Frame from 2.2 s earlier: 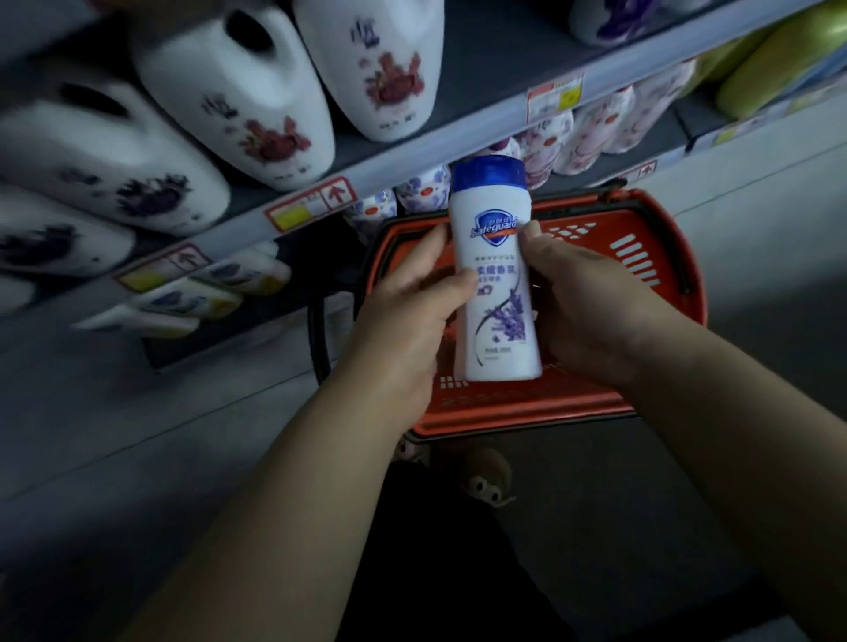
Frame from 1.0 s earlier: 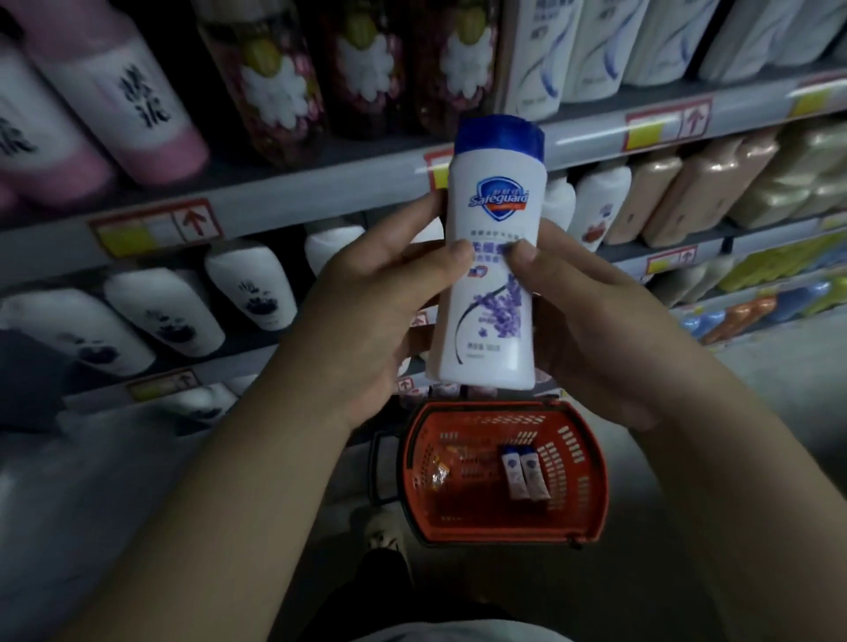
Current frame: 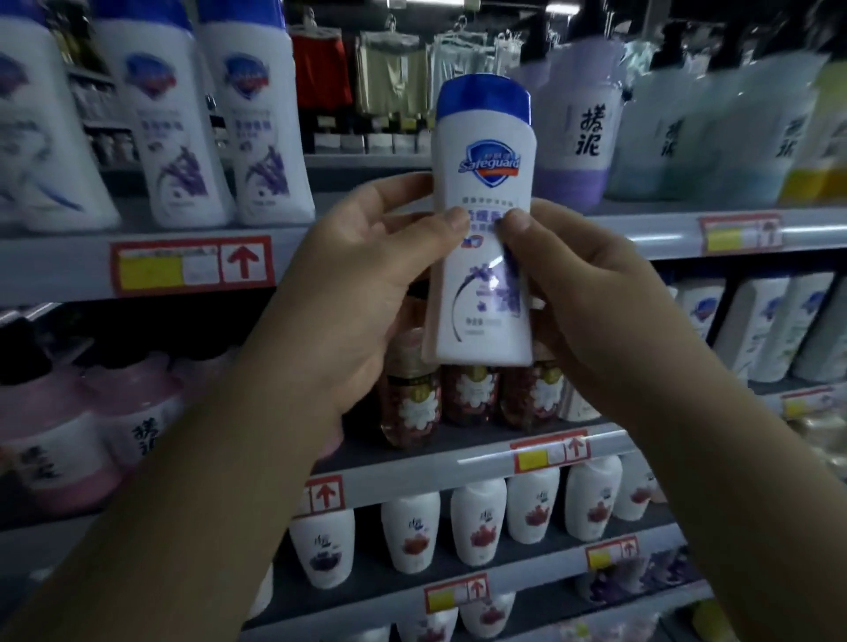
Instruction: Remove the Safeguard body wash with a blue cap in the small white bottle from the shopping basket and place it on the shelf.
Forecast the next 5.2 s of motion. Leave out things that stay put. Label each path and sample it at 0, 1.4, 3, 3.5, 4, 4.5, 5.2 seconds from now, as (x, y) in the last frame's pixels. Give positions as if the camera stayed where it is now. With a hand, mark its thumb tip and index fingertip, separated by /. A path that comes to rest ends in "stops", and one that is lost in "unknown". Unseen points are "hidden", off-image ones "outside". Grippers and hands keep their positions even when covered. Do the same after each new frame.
white Safeguard bottle with lavender print and blue cap: (482, 222) (347, 103) hidden hidden hidden hidden hidden
left hand: (466, 223)/(458, 188) (364, 146)/(353, 81) unknown
right hand: (513, 227)/(470, 223) (347, 144)/(353, 112) (682, 514)/(659, 474) outside/(612, 621) outside outside outside

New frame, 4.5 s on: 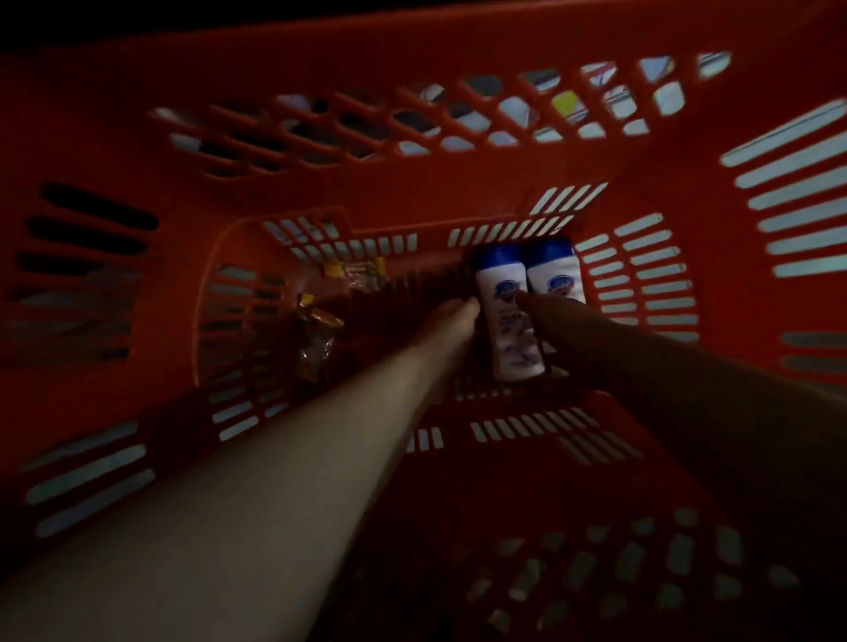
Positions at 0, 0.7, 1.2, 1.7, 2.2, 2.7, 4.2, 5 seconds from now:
white Safeguard bottle with blue swirl and blue cap: (508, 312) (463, 327) hidden hidden hidden hidden hidden hidden
left hand: (478, 298)/(492, 307) (456, 331)/(445, 306) unknown
right hand: (512, 292)/(518, 310) (470, 318)/(432, 342) unknown

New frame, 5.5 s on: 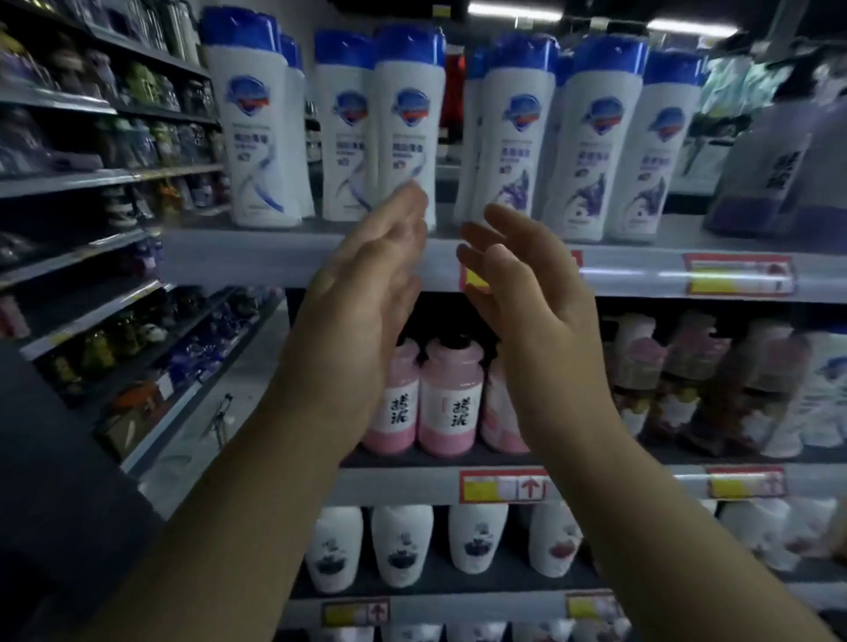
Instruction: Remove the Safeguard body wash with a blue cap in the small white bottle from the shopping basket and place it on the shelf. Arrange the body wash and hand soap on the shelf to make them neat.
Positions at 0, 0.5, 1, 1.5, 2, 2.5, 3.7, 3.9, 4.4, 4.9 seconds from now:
left hand: (399, 235)/(430, 182) (611, 442)/(607, 363) outside outside outside outside outside outside outside outside
right hand: (486, 250)/(472, 202) (719, 460)/(666, 391) outside outside outside outside outside outside outside outside

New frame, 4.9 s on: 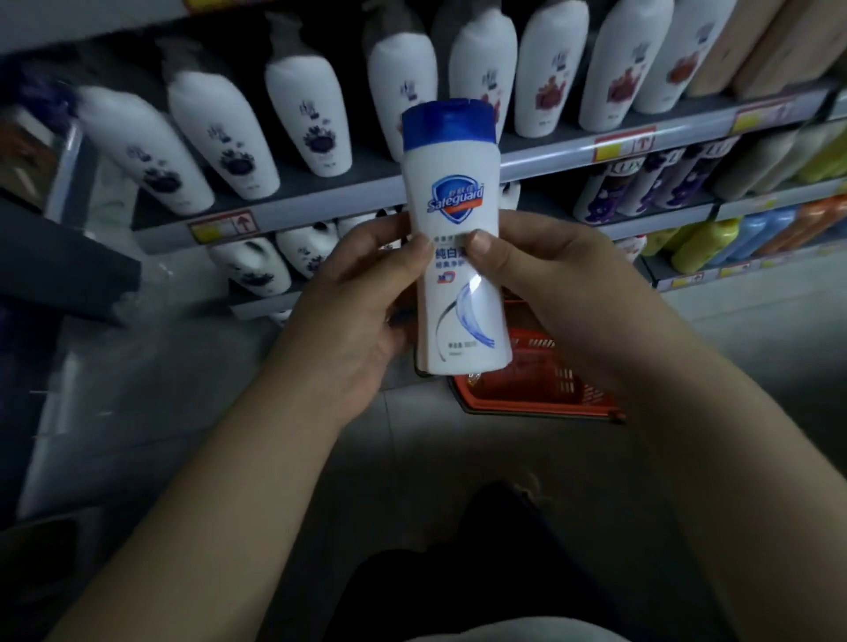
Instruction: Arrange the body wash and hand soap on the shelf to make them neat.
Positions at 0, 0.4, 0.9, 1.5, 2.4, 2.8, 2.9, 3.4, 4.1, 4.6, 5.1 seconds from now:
white Safeguard bottle with blue swirl and blue cap: (458, 238) (315, 78) outside hidden hidden hidden hidden hidden hidden hidden hidden
left hand: (436, 248)/(444, 224) (293, 96)/(315, 85) outside unknown
right hand: (471, 247)/(446, 236) (330, 79)/(308, 88) outside unknown

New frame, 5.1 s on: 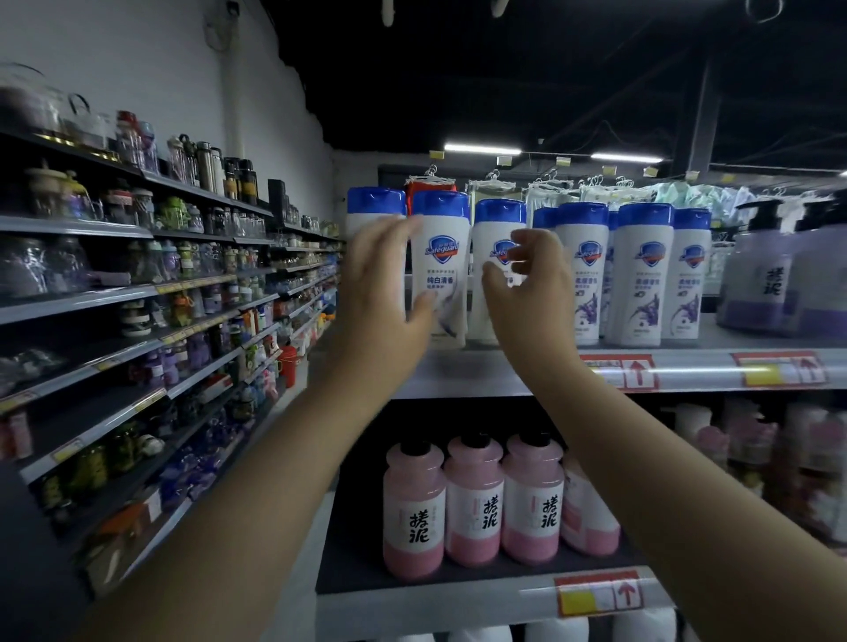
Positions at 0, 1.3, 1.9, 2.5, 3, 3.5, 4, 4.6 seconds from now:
white Safeguard bottle with blue swirl and blue cap: (371, 225) (371, 225) (388, 265) (394, 273) stops
white Safeguard bottle with blue swirl and blue cap: (495, 262) (507, 267) (505, 266) (511, 272) stops
left hand: (420, 294)/(405, 221) (482, 299)/(447, 229) (399, 312)/(361, 267) (503, 303)/(487, 243) (603, 299)/(594, 265) (621, 290)/(595, 268) (665, 311)/(639, 266) (713, 316)/(651, 274)
right hand: (489, 257)/(510, 228) (498, 295)/(509, 284) (486, 306)/(514, 274) (513, 291)/(545, 252) (599, 297)/(609, 269) (602, 308)/(597, 270) (649, 308)/(669, 268) (644, 318)/(655, 299)

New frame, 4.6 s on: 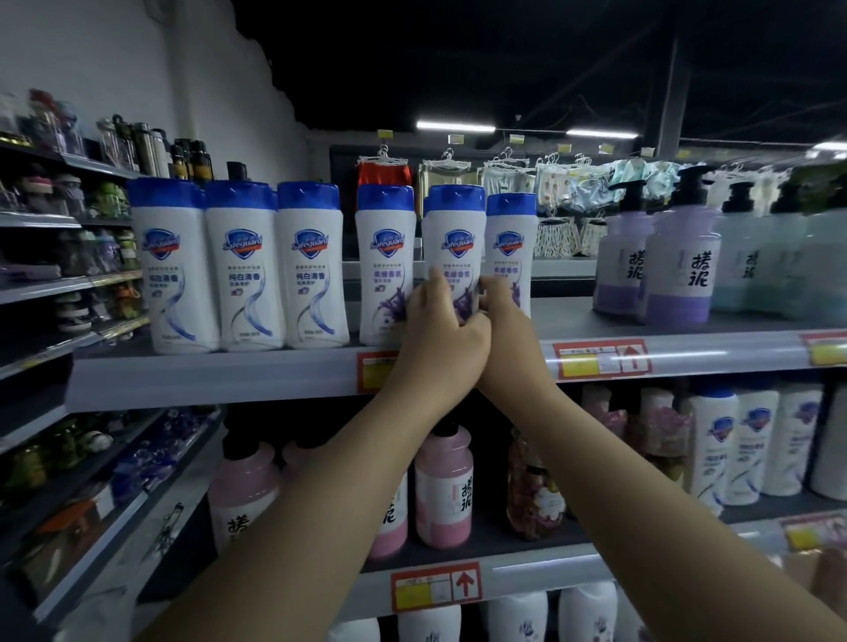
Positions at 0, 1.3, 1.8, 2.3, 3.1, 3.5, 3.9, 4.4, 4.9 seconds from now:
clear floral pump bottle with pink bow: (533, 487) (533, 487) (533, 487) (533, 487) (533, 487) (537, 453) (531, 455) (537, 460) (546, 467)
left hand: (488, 311)/(456, 265) (557, 257)/(493, 238) (553, 278)/(499, 255) (511, 277)/(491, 256) (573, 431)/(552, 400) (590, 499)/(553, 466) (566, 485)/(521, 462) (532, 489)/(512, 453) (590, 516)/(577, 484)
right hand: (448, 312)/(463, 291) (505, 286)/(505, 289) (500, 293)/(508, 295) (492, 285)/(510, 260) (584, 438)/(579, 409) (602, 508)/(594, 477) (559, 502)/(557, 485) (557, 510)/(544, 489) (589, 508)/(590, 477)

